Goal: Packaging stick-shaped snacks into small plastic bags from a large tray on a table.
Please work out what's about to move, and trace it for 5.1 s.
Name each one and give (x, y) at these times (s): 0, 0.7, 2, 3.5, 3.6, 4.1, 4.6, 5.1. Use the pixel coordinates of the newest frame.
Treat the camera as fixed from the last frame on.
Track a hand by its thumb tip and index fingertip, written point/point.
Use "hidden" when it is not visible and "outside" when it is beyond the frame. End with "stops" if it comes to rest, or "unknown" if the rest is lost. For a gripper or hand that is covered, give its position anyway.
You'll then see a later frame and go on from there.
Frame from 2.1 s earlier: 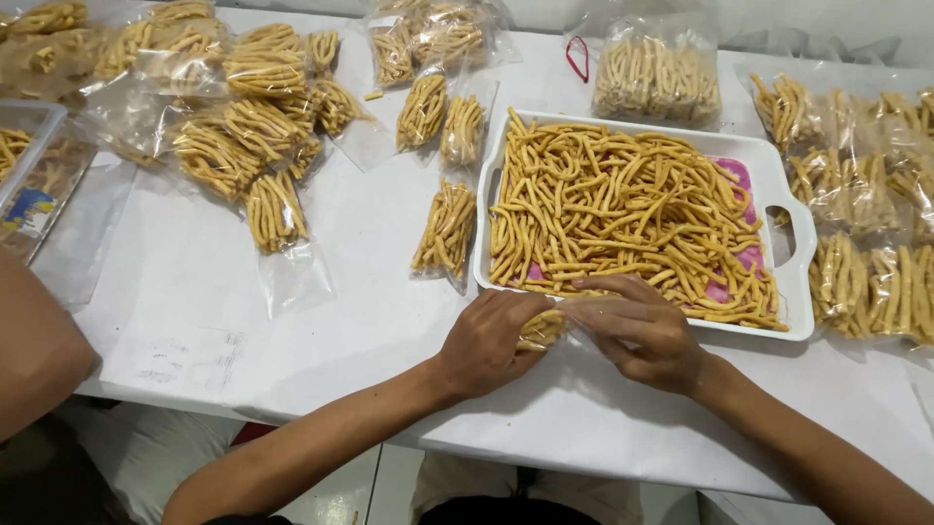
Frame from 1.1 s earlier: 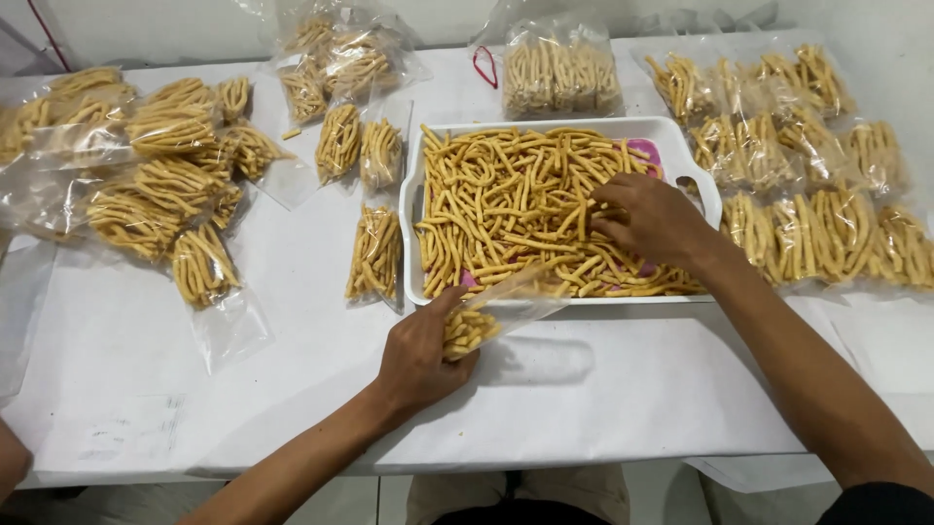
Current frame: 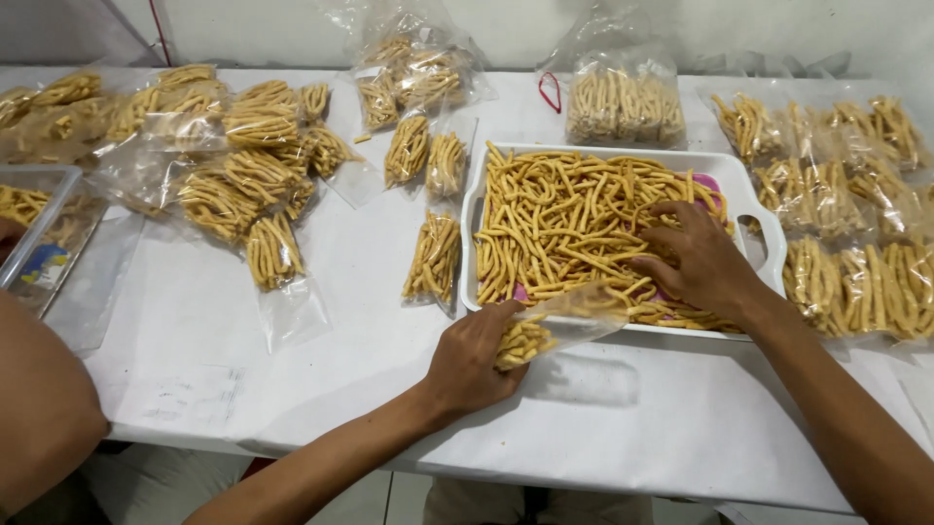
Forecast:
small clear plastic bag of snack sticks: (543, 332) (542, 329) (553, 338) (557, 354) (560, 351) (557, 352) (557, 338) (560, 356)
yellow snack stick: hidden (673, 227) (566, 316) (572, 332) (553, 337) hidden hidden hidden
left hand: (523, 349)/(524, 307) (537, 355)/(520, 304) (541, 341)/(526, 316) (558, 369)/(550, 320) (562, 369)/(552, 318) (558, 367)/(556, 318) (543, 356)/(535, 310) (542, 361)/(539, 332)
right hand: (634, 263)/(643, 242) (689, 214)/(691, 198) (611, 323)/(600, 304) (604, 332)/(618, 326) (593, 337)/(601, 345) (571, 351)/(559, 355) (615, 341)/(620, 345) (614, 285)/(614, 239)

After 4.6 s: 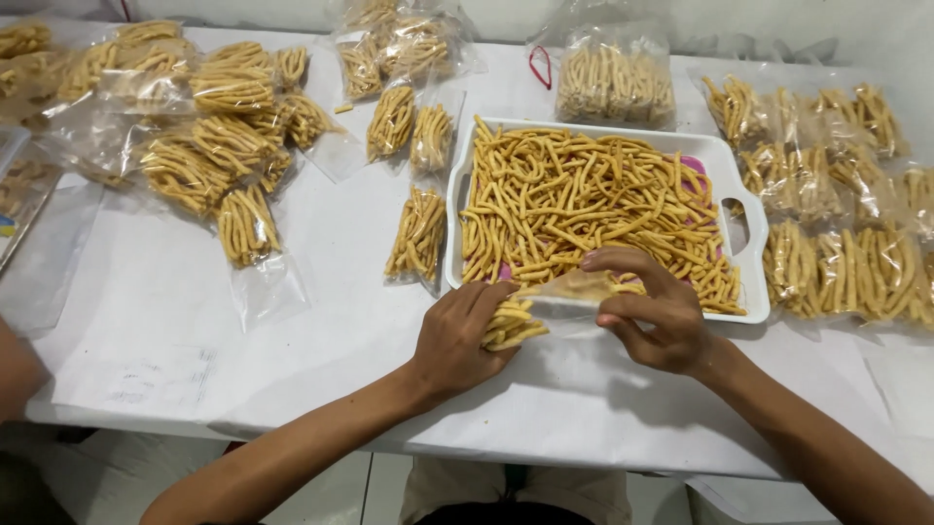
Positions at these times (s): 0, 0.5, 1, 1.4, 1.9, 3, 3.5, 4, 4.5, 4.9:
small clear plastic bag of snack sticks: (537, 315) (539, 333) (535, 329) (530, 329) (522, 322) (530, 331) (535, 331) (536, 340) (540, 337) (531, 329)
yellow snack stick: hidden hidden hidden (631, 203) (672, 190) (555, 309) (546, 314) hidden hidden hidden
left hand: (523, 333)/(515, 287) (521, 338)/(518, 310) (531, 351)/(521, 300) (525, 346)/(518, 309) (507, 340)/(507, 293) (523, 332)/(506, 302) (526, 329)/(512, 284) (538, 349)/(520, 297) stops
right hand: (594, 317)/(599, 322) (595, 264)/(595, 217) (598, 235)/(601, 222) (638, 219)/(642, 206) (704, 194)/(701, 182) (608, 321)/(602, 306) (581, 327)/(590, 323) (550, 326)/(551, 327) (558, 335)/(554, 327) (560, 335)/(547, 326)

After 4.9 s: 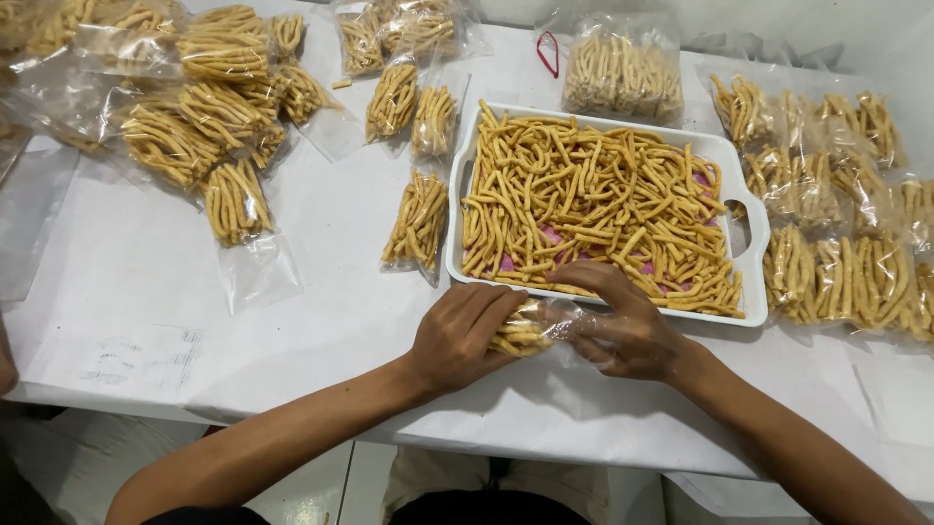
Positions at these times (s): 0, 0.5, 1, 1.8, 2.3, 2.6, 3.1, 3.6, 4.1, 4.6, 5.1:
small clear plastic bag of snack sticks: (537, 327) (540, 329) (532, 325) (528, 324) (548, 356) (551, 359) (552, 339) (547, 342) (545, 342) (540, 342) (542, 323)
left hand: (539, 343)/(526, 294) (536, 335)/(524, 288) (527, 323)/(509, 292) (513, 322)/(507, 293) (540, 354)/(527, 319) (547, 361)/(530, 321) (540, 354)/(535, 309) (535, 359)/(530, 309) (528, 357)/(525, 310) (527, 357)/(524, 311) (538, 344)/(529, 281)
right hand: (567, 334)/(554, 324) (574, 336)/(566, 332) (636, 322)/(584, 333) (589, 354)/(581, 362) (680, 293)/(703, 223) (660, 259)/(663, 222) (639, 233)/(635, 213) (606, 247)/(617, 229) (636, 237)/(632, 224) (713, 186)/(714, 182) (760, 193)/(749, 172)

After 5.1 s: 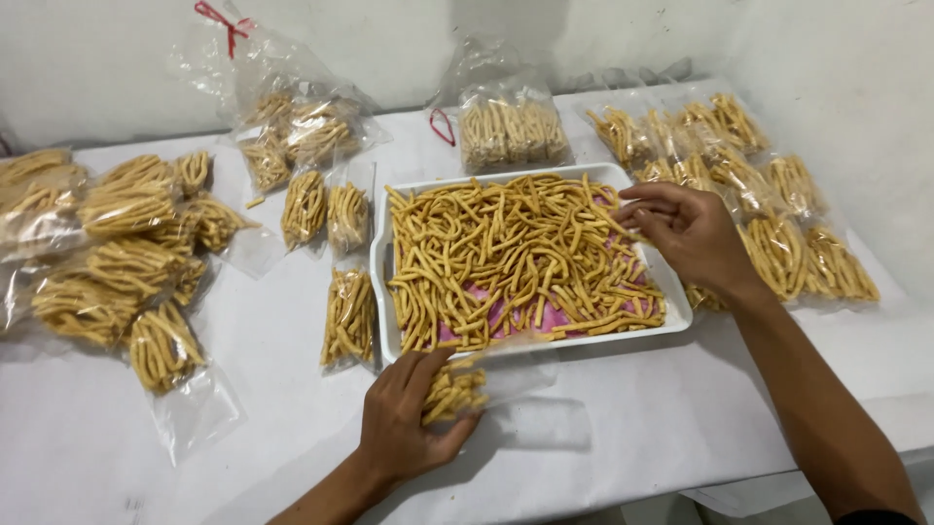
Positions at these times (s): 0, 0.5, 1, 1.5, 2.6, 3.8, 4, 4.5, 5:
yellow snack stick: hidden (564, 291) (572, 258) (527, 342) (508, 367) hidden hidden hidden hidden
right hand: (633, 214)/(620, 198) (573, 300)/(571, 291) (605, 253)/(588, 245) (565, 347)/(556, 314) (544, 367)/(538, 351) (523, 394)/(514, 384) (519, 396)/(508, 387) (525, 391)/(523, 376) (511, 392)/(515, 385)

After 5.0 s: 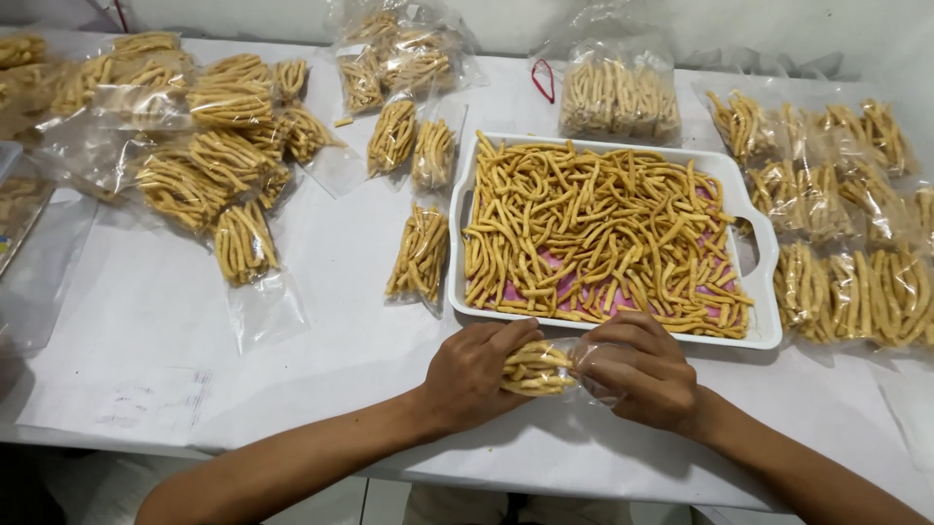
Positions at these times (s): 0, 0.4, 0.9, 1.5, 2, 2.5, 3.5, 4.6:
small clear plastic bag of snack sticks: (555, 369) (548, 363) (553, 360) (557, 367) (550, 362) (544, 351) (553, 370) (550, 374)
left hand: (553, 386)/(535, 329) (546, 393)/(517, 320) (552, 397)/(530, 322) (549, 381)/(551, 331) (541, 375)/(538, 319) (529, 371)/(525, 324) (533, 391)/(536, 341) (535, 394)/(534, 345)
right hand: (581, 374)/(586, 368) (592, 380)/(588, 361) (599, 371)/(602, 358) (580, 371)/(571, 373) (653, 429)/(589, 361) (617, 340)/(611, 328) (646, 282)/(658, 252) (581, 274)/(594, 264)

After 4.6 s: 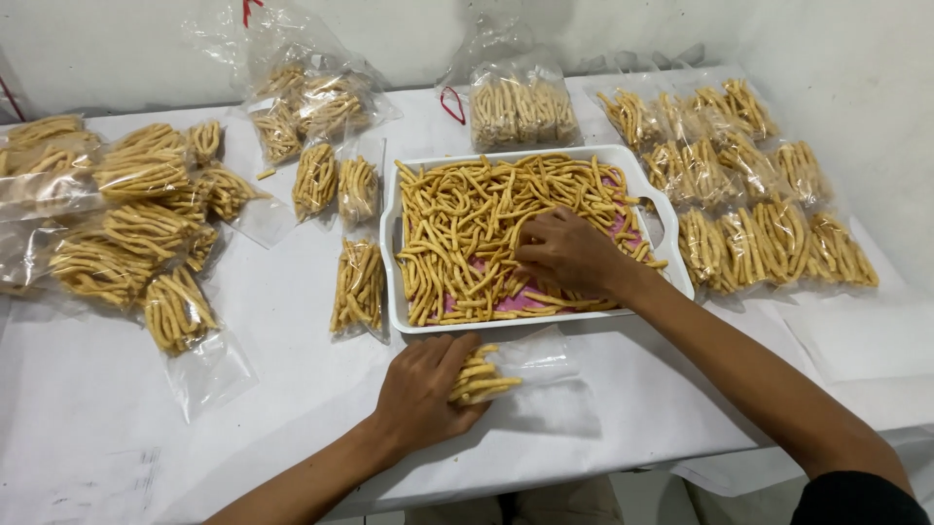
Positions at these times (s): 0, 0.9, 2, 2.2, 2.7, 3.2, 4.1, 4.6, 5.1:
small clear plastic bag of snack sticks: (499, 369) (492, 367) (472, 330) (479, 348) (474, 358) (471, 347) (467, 354) (474, 350) (477, 360)
curved yellow snack stick: hidden hidden hidden hidden (566, 235) (502, 318) (472, 338) (468, 322) (479, 340)
left hand: (489, 391)/(478, 345) (504, 398)/(475, 344) (470, 357)/(438, 304) (469, 354)/(451, 323) (480, 368)/(456, 331) (470, 368)/(450, 306) (472, 369)/(448, 310) (477, 364)/(450, 329) (484, 370)/(466, 335)
right hand: (514, 272)/(524, 261) (488, 247)/(483, 242) (565, 219)/(564, 214) (562, 234)/(558, 219) (610, 228)/(599, 221) (561, 341)/(547, 331) (520, 363)/(500, 358) (521, 338)/(500, 329) (508, 333)/(493, 334)

